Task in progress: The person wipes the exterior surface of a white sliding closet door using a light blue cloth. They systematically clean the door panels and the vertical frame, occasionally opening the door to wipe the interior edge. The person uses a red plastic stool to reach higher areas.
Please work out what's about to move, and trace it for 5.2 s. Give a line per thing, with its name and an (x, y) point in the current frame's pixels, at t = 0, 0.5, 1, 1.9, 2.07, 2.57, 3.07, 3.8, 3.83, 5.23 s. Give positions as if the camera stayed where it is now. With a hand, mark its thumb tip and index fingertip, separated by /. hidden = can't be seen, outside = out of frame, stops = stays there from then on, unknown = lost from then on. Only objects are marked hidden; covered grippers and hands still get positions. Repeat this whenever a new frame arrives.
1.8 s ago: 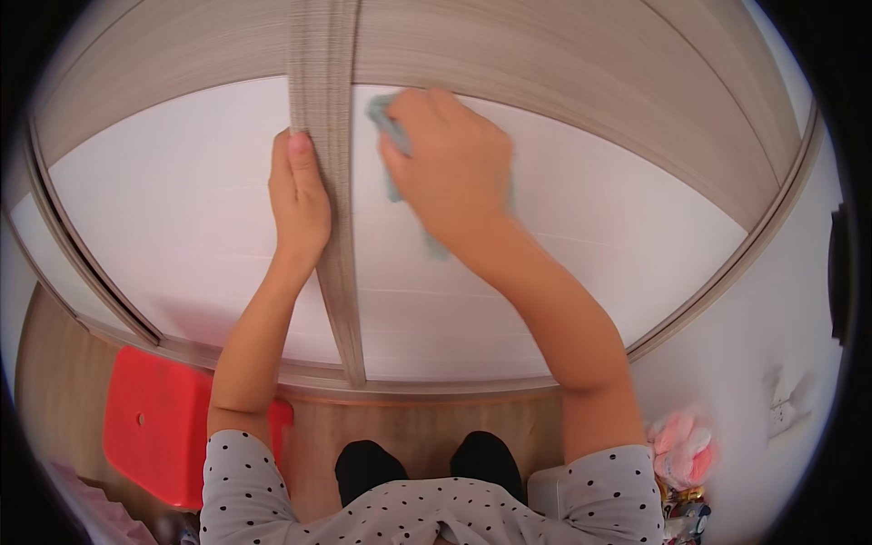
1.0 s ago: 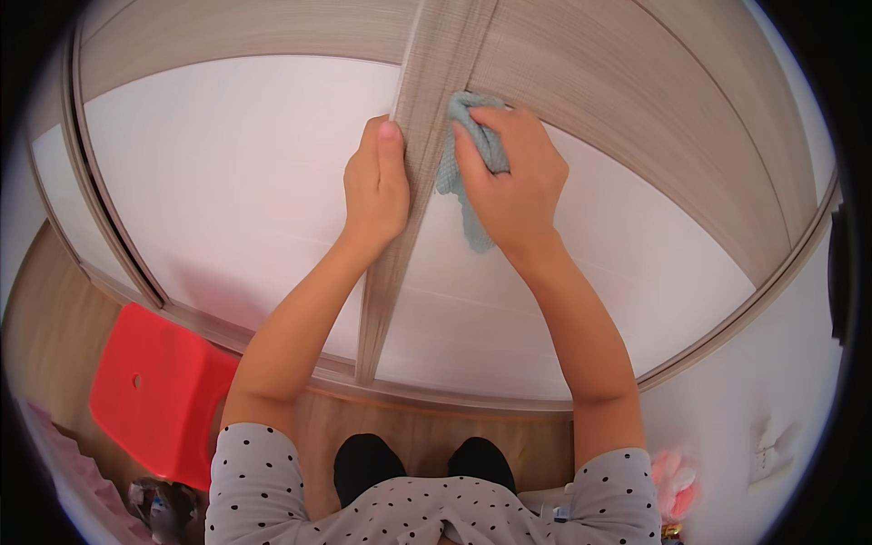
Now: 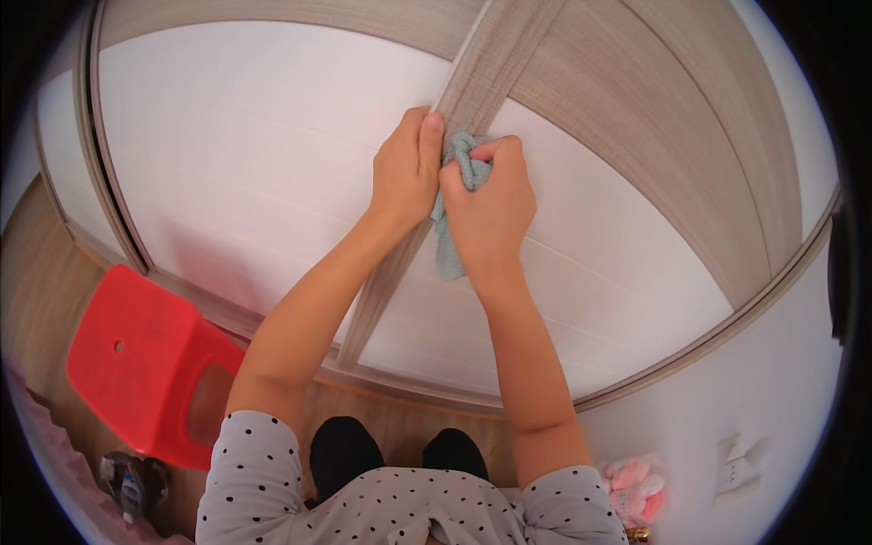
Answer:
light blue cloth: (463, 174) (486, 133) (400, 347) (456, 377) (469, 380) (476, 372) (573, 226) (521, 250) (503, 241) (579, 277)
left hand: (432, 116)/(437, 123) (431, 115)/(439, 128) (352, 236)/(354, 217) (418, 328)/(425, 327) (424, 351)/(433, 343) (438, 396)/(439, 390) (399, 190)/(390, 185) (417, 185)/(406, 203) (411, 183)/(401, 201) (381, 178)/(379, 206)
right hand: (456, 165)/(481, 159) (494, 108)/(518, 98) (399, 310)/(406, 309) (481, 364)/(461, 352) (501, 365)/(478, 354) (497, 368)/(480, 354) (537, 232)/(545, 215) (488, 249)/(498, 233) (478, 249)/(484, 234) (547, 289)/(557, 271)

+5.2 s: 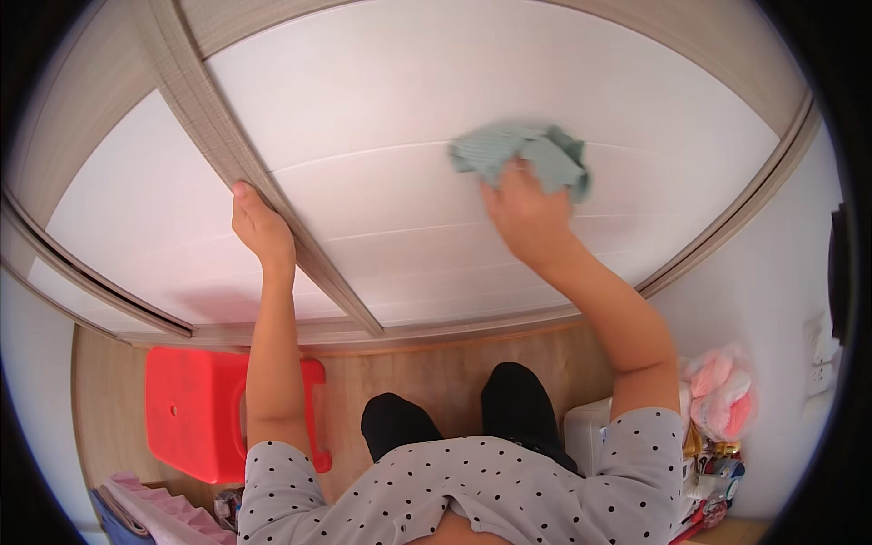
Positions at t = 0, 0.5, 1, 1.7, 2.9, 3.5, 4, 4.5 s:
light blue cloth: (525, 153) (471, 150) (496, 122) (589, 98) (495, 156) (521, 178) (496, 158) (507, 159)
left hand: (234, 185)/(264, 201) (229, 184)/(258, 177) (229, 186)/(254, 179) (226, 190)/(254, 185) (225, 189)/(254, 187) (227, 188)/(250, 179) (227, 188)/(257, 187) (226, 188)/(257, 193)
right hand: (487, 187)/(489, 159) (448, 187)/(438, 157) (458, 148)/(459, 132) (525, 91)/(536, 67) (454, 167)/(469, 148) (487, 169)/(506, 161) (463, 154)/(479, 158) (462, 148)/(480, 154)

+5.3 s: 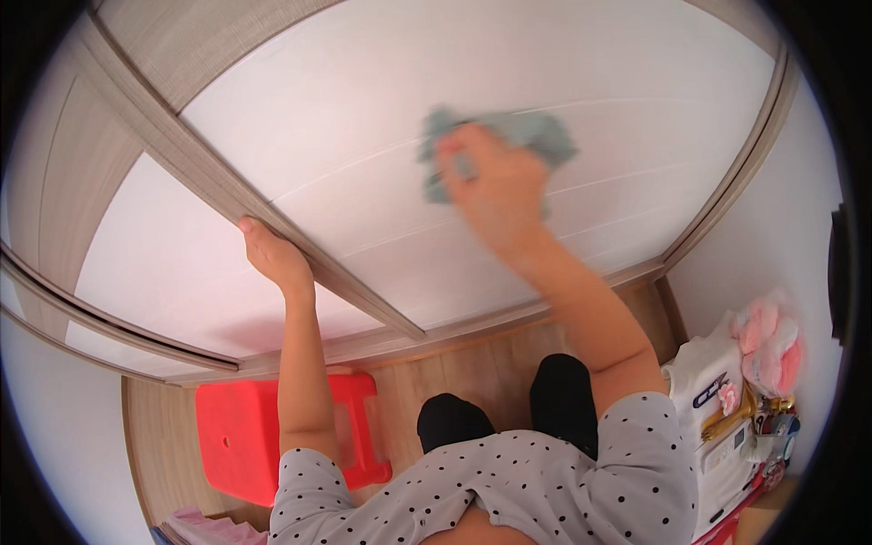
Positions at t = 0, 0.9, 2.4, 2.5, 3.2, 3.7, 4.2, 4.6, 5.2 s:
light blue cloth: (495, 143) (522, 136) (516, 196) (489, 195) (529, 140) (464, 146) (386, 222) (370, 157) (350, 177)
left hand: (237, 223)/(271, 221) (248, 219)/(277, 230) (250, 210)/(280, 224) (250, 209)/(280, 225) (249, 210)/(279, 225) (248, 211)/(278, 223) (243, 214)/(278, 228) (242, 217)/(277, 225) (246, 214)/(279, 204)
right hand: (457, 149)/(465, 148) (487, 112)/(504, 114) (492, 171)/(507, 176) (474, 170)/(491, 175) (497, 122)/(515, 128) (446, 138)/(459, 138) (366, 238)/(353, 235) (335, 173)/(321, 165) (331, 220)/(317, 222)

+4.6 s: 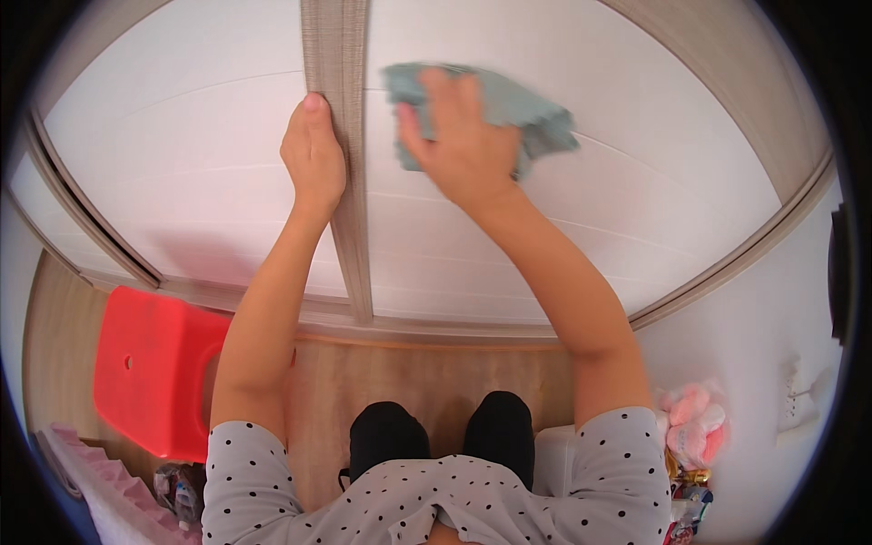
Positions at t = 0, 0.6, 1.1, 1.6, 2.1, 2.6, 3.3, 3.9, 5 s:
light blue cloth: (480, 113) (447, 120) (443, 151) (576, 168) (444, 190) (497, 207) (534, 186) (611, 184) (663, 225)
left hand: (309, 95)/(328, 128) (316, 94)/(338, 110) (315, 95)/(337, 122) (316, 97)/(326, 134) (312, 100)/(331, 120) (301, 100)/(324, 113) (294, 100)/(309, 99) (283, 102)/(296, 105) (272, 108)/(286, 98)
right hand: (431, 109)/(433, 92) (399, 149)/(385, 143) (398, 174)/(384, 166) (544, 153)/(548, 150) (425, 192)/(422, 187) (479, 208)/(488, 205) (503, 183)/(510, 183) (593, 164)/(598, 167) (657, 207)/(656, 213)

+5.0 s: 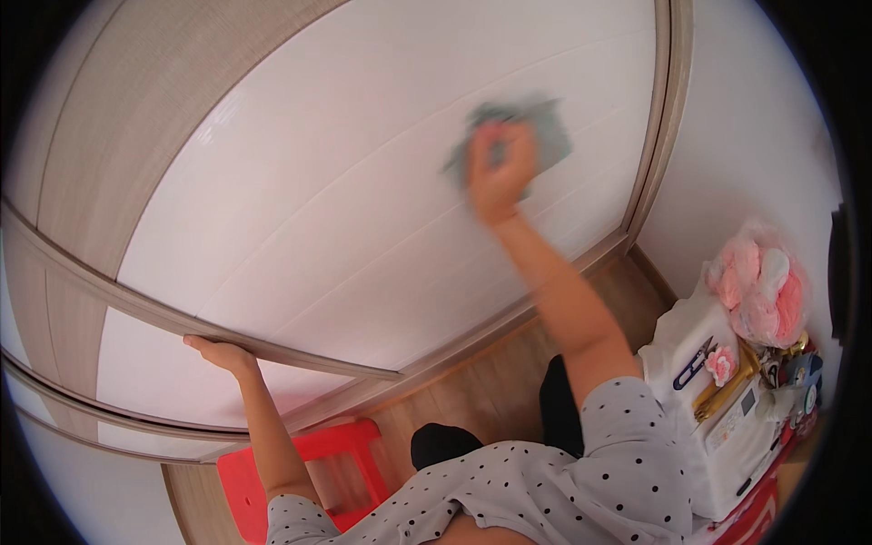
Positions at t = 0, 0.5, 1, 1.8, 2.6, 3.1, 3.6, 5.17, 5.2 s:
light blue cloth: (510, 139) (522, 173) (479, 228) (489, 204) (585, 137) (600, 135) (572, 164) (631, 100) (634, 98)
right hand: (483, 130)/(491, 134) (485, 177)/(490, 175) (465, 209)/(475, 200) (467, 194)/(476, 196) (598, 111)/(598, 116) (610, 109)/(609, 114) (563, 139)/(567, 143) (639, 77)/(645, 75) (642, 74)/(647, 72)

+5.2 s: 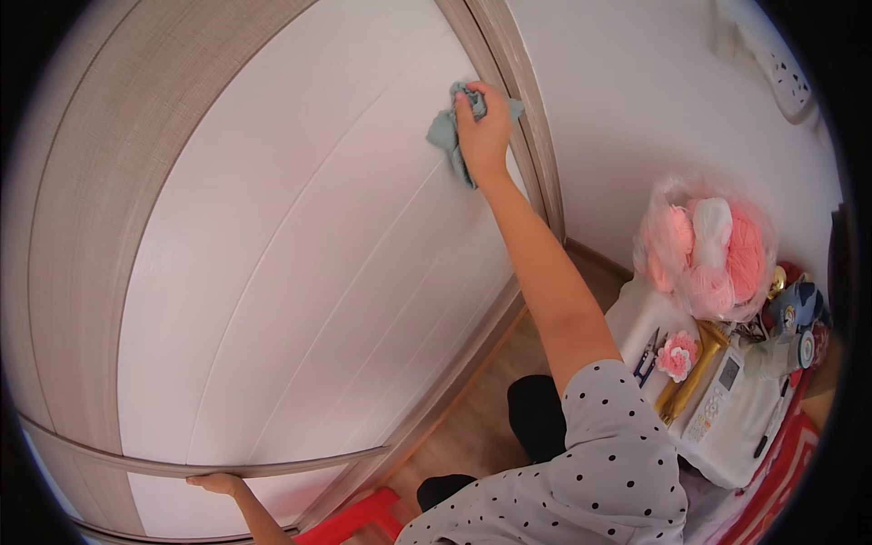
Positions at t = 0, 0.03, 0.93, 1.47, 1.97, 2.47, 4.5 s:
light blue cloth: (463, 125) (466, 121) (493, 113) (459, 70) (487, 115) (499, 92) (529, 260)
right hand: (461, 96)/(468, 88) (463, 89)/(470, 83) (473, 91)/(477, 78) (420, 53)/(426, 23) (470, 96)/(469, 64) (467, 89)/(457, 55) (531, 249)/(537, 238)

